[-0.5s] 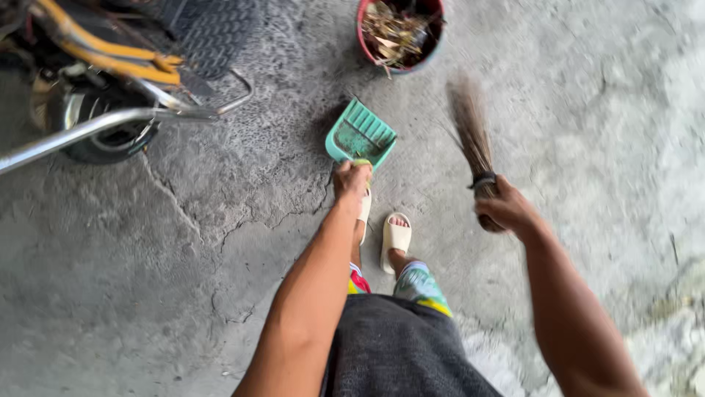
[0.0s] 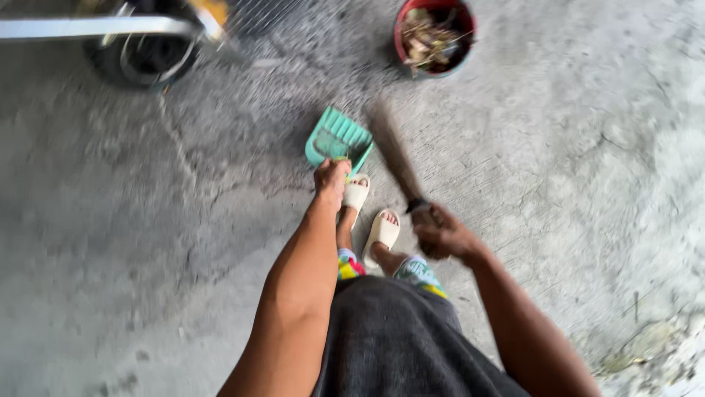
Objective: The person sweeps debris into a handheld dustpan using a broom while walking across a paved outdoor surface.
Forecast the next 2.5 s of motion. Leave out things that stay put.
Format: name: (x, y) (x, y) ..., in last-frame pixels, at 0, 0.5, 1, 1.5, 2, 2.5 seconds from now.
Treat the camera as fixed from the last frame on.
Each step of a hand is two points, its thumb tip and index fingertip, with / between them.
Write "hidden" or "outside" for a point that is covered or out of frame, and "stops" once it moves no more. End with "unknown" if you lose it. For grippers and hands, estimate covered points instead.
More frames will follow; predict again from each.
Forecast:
green plastic dustpan: (339, 141) (290, 175) (222, 186) (168, 168) (160, 154) (143, 194)
brown stick broom: (403, 176) (361, 164) (308, 177) (281, 156) (251, 165) (236, 169)
left hand: (348, 166)/(348, 162) (291, 213)/(290, 216) (241, 207)/(242, 209) (194, 187)/(198, 187) (181, 162)/(188, 167) (164, 206)/(170, 207)
right hand: (420, 233)/(427, 203) (391, 221)/(388, 194) (315, 225)/(321, 191) (313, 214)/(327, 168) (279, 212)/(279, 196) (265, 217)/(261, 189)

